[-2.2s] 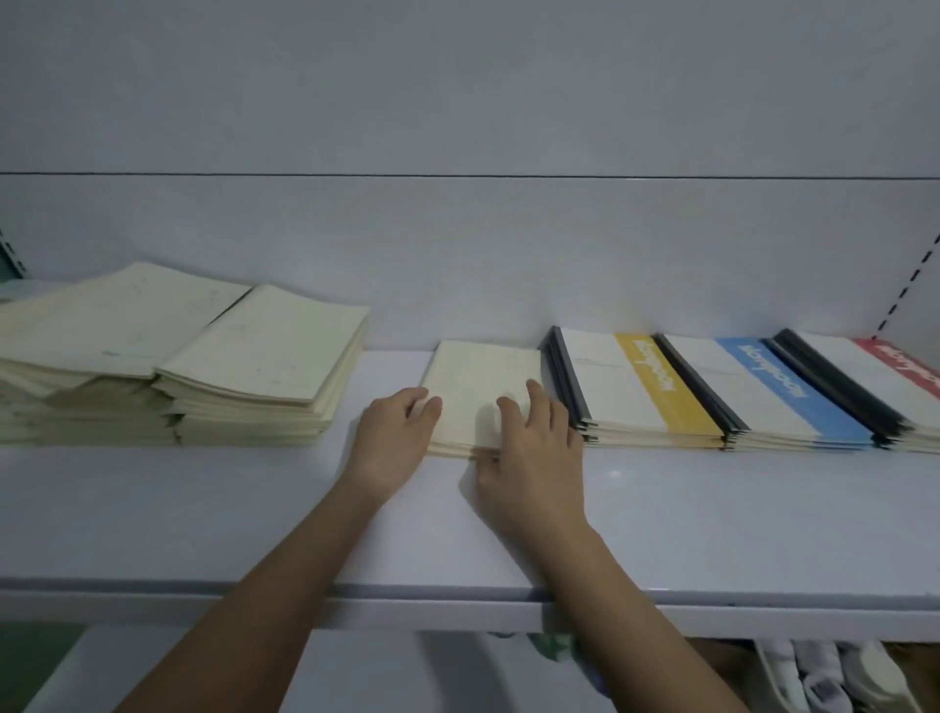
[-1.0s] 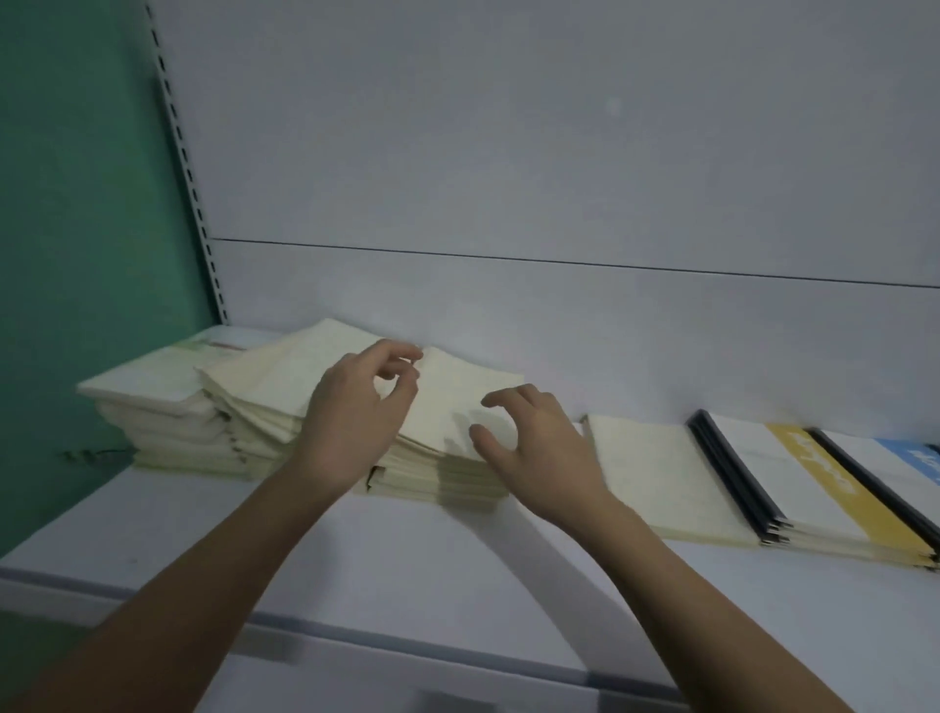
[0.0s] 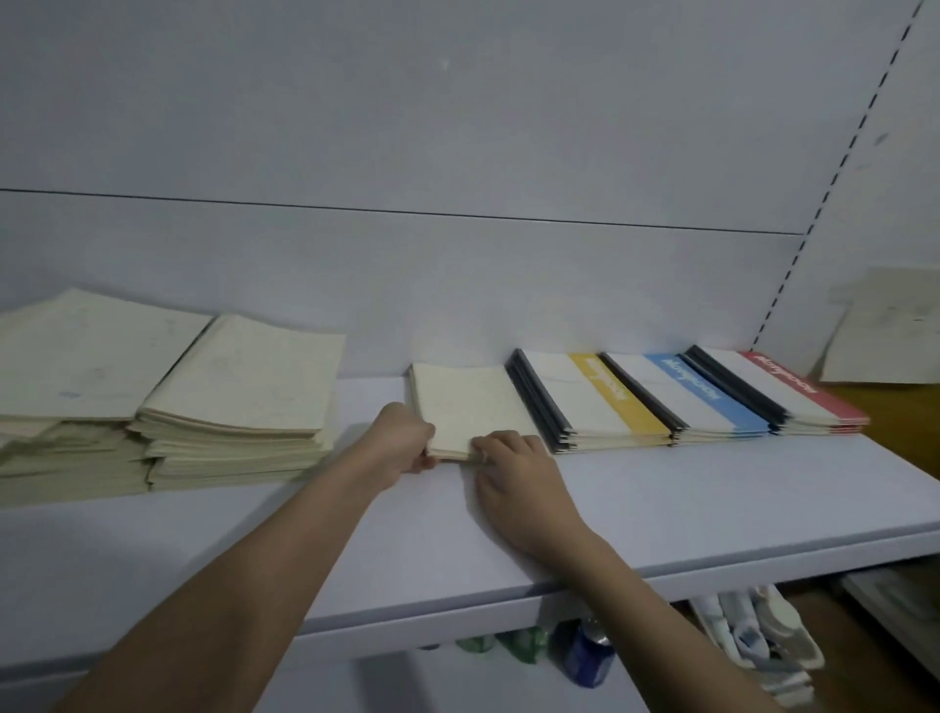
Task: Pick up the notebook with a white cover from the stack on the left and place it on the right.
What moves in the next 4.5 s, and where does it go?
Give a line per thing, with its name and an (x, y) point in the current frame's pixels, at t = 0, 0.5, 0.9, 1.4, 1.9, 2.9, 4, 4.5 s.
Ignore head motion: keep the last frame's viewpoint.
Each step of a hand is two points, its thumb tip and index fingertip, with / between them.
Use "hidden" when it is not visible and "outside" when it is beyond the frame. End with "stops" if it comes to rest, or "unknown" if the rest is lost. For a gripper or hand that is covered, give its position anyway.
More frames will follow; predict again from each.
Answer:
bunch of cream-white notebooks: (250, 373) (250, 373) (250, 373) (251, 368) (136, 360) (103, 359) (96, 342) (300, 358)
left hand: (425, 438)/(431, 438) (421, 426)/(408, 436) (209, 346)/(204, 325) (98, 356)/(130, 374) (57, 357)/(89, 327) outside/(56, 325) outside/(2, 321) (273, 360)/(283, 355)
right hand: (488, 473)/(476, 446) (492, 467)/(473, 445) (299, 412)/(309, 381) (207, 416)/(232, 417) (79, 408)/(83, 391) (58, 336)/(61, 305) (266, 309)/(274, 338) (311, 375)/(315, 333)

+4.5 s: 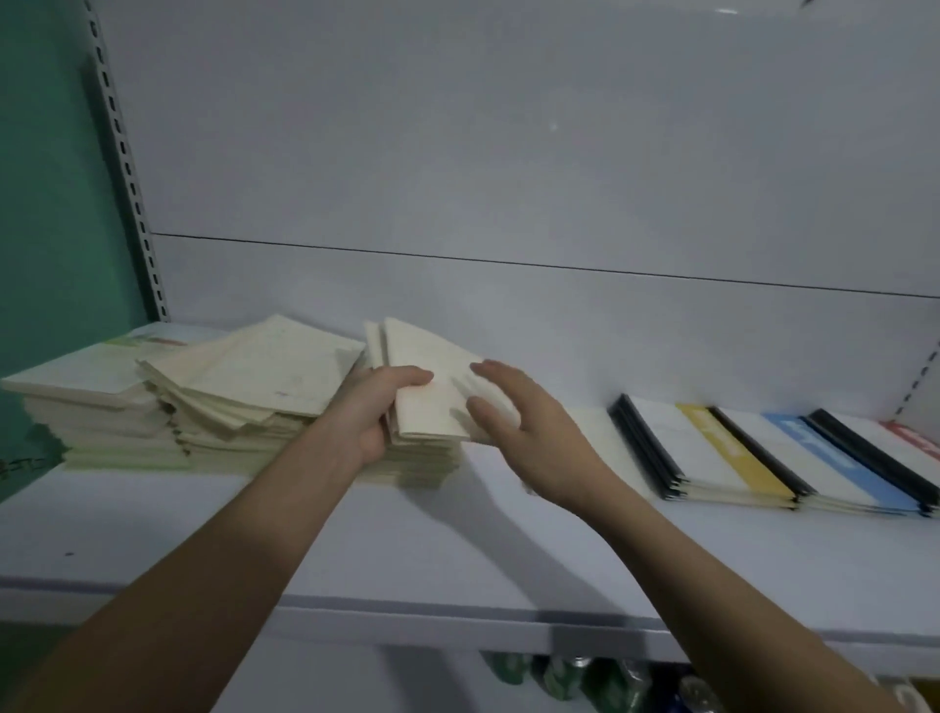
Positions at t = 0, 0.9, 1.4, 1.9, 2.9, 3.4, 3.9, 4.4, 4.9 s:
bunch of cream-white notebooks: (441, 382) (571, 447) (570, 443) (577, 443) stops
bunch of cream-white notebooks: hidden (395, 398) (395, 398) (395, 398) (395, 398) (390, 395) (319, 354) (281, 343) (307, 360)
left hand: (433, 382)/(435, 378) (547, 439)/(524, 428) (549, 427)/(537, 409) (581, 488)/(547, 430) (341, 388)/(336, 373) (289, 378)/(300, 367) (303, 342)/(319, 355) (212, 323)/(227, 306) (232, 334)/(252, 326)
right hand: (475, 395)/(473, 362) (605, 467)/(629, 450) (608, 463)/(611, 462) (625, 493)/(624, 470) (375, 433)/(395, 406) (352, 427)/(362, 409) (271, 391)/(269, 370) (332, 458)/(366, 413) (380, 327)/(366, 347)

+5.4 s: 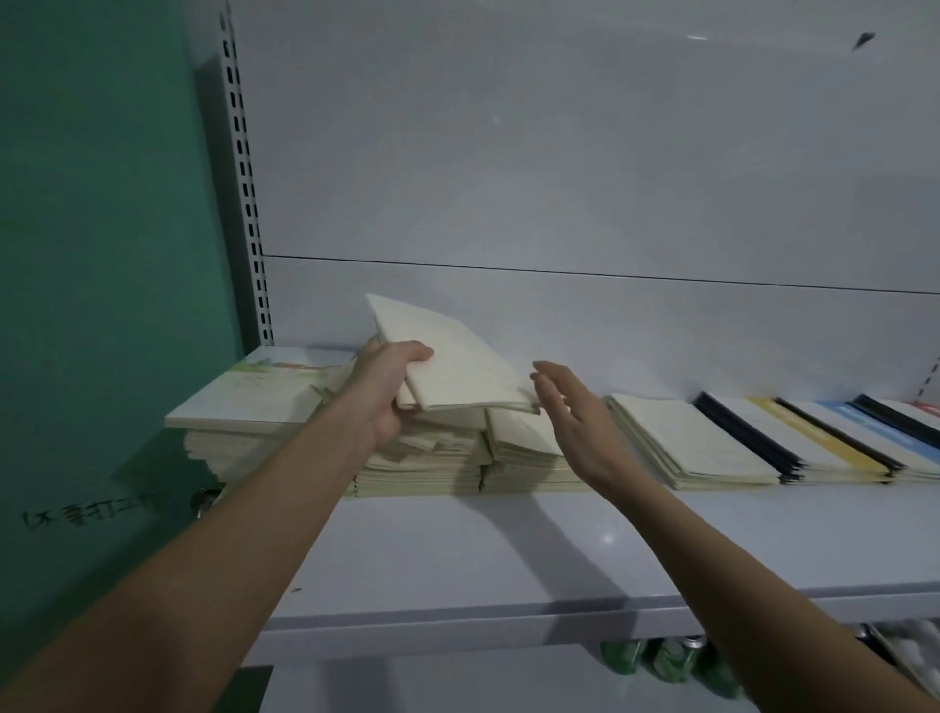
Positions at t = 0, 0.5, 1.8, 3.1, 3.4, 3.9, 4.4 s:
bunch of cream-white notebooks: (452, 360) (422, 363) (630, 428) (692, 428) stops
left hand: (431, 355)/(419, 338) (396, 355)/(390, 339) (609, 419)/(598, 412) (673, 424)/(642, 409) (676, 419)/(652, 406) (703, 425)/(675, 402) (563, 397)/(517, 382)
right hand: (540, 378)/(531, 362) (507, 465)/(519, 428) (684, 457)/(671, 460) (727, 436)/(722, 430) (728, 433)/(724, 419) (737, 422)/(727, 426) (589, 435)/(575, 418)

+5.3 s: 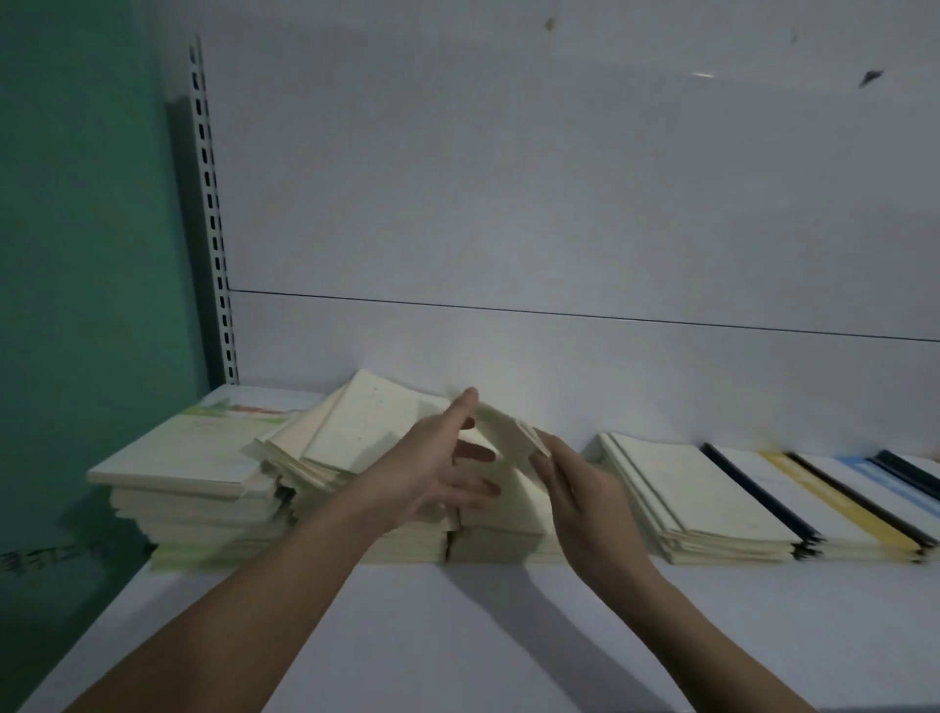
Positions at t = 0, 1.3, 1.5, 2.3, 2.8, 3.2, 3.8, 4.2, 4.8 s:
bunch of speckled cream notebooks: (510, 438) (458, 429) (458, 428) (426, 439) (495, 442) (526, 472) (659, 503) (702, 477) (686, 485)
left hand: (481, 394)/(489, 434) (419, 382)/(435, 396) (460, 406)/(468, 419) (405, 427)/(411, 420) (456, 390)/(491, 425) (511, 483)/(504, 456) (646, 499)/(605, 464) (687, 479)/(680, 465) (683, 475)/(672, 454)
right hand: (537, 454)/(515, 426) (560, 409)/(534, 400) (471, 507)/(454, 446) (571, 487)/(560, 510) (499, 535)/(480, 463) (603, 475)/(613, 439) (726, 507)/(721, 477) (762, 474)/(753, 475) (728, 484)/(726, 481)

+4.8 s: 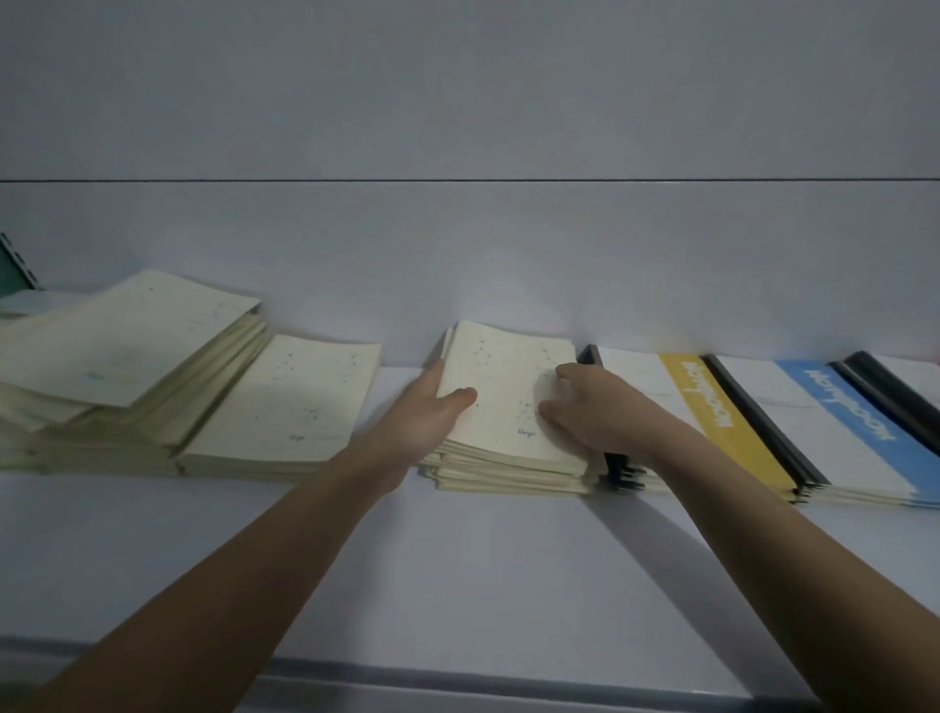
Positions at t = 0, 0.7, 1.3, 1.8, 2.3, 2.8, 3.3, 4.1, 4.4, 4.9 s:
bunch of speckled cream notebooks: (510, 397) (522, 391) (522, 391) (519, 396) (507, 389) (497, 395) (472, 398) (358, 421) stops
bunch of speckled cream notebooks: (291, 398) (291, 398) (291, 398) (291, 398) (291, 398) (291, 398) (291, 398) (289, 388) (212, 379) (145, 324)
left hand: (471, 387)/(478, 361) (262, 368)/(273, 338) (253, 438)/(278, 398) (463, 479)/(437, 401) (438, 470)/(415, 393) (453, 473)/(417, 392) (434, 473)/(418, 390) (105, 432)/(135, 447) (136, 341)/(186, 377) (27, 352)/(50, 302)
right hand: (544, 398)/(556, 393) (323, 381)/(328, 358) (321, 417)/(329, 384) (517, 461)/(567, 418) (449, 453)/(491, 469) (537, 434)/(558, 431) (517, 399)/(552, 368) (233, 432)/(245, 406) (142, 429)/(135, 379) (262, 392)/(265, 397)

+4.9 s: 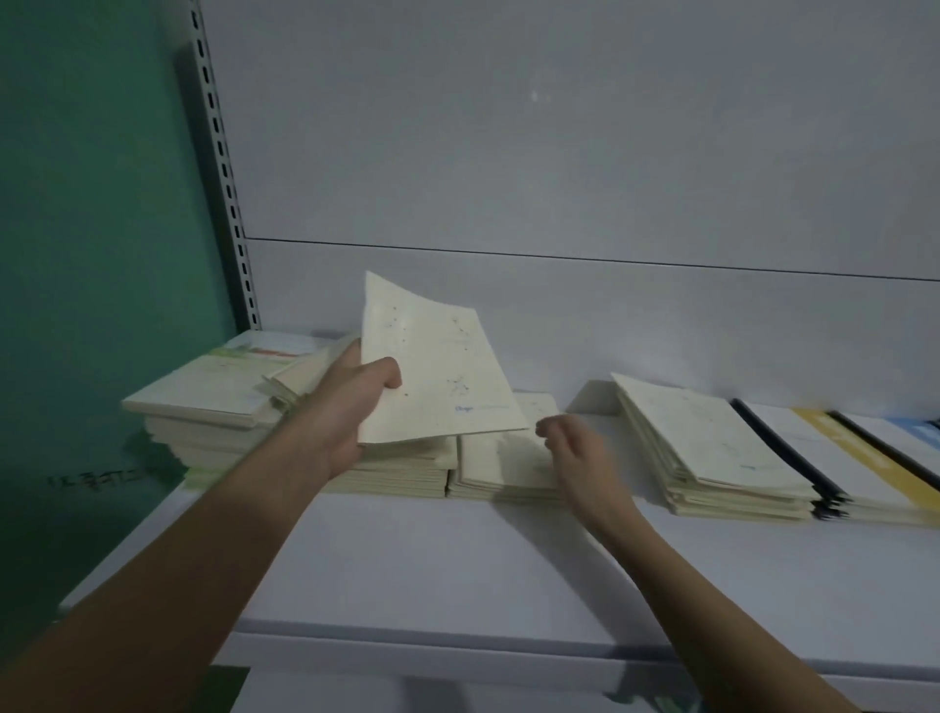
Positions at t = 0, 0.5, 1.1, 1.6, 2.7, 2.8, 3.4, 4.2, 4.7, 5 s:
bunch of speckled cream notebooks: (433, 363) (395, 391) (463, 378) (410, 361) (546, 398) (585, 389) (725, 417) (725, 431) stops
left hand: (398, 380)/(408, 341) (370, 407)/(370, 361) (459, 381)/(453, 363) (387, 365)/(380, 332) (525, 399)/(523, 373) (558, 393)/(550, 367) (690, 416)/(665, 399) (649, 390)/(626, 370) (484, 457)/(502, 450) (447, 480)/(453, 500)
right hand: (552, 423)/(535, 429) (528, 445)/(518, 444) (462, 460)/(441, 400) (479, 490)/(500, 444) (623, 417)/(631, 378) (661, 415)/(662, 400) (782, 427)/(782, 431) (768, 383)/(744, 373) (509, 494)/(515, 444) (518, 486)/(517, 475)

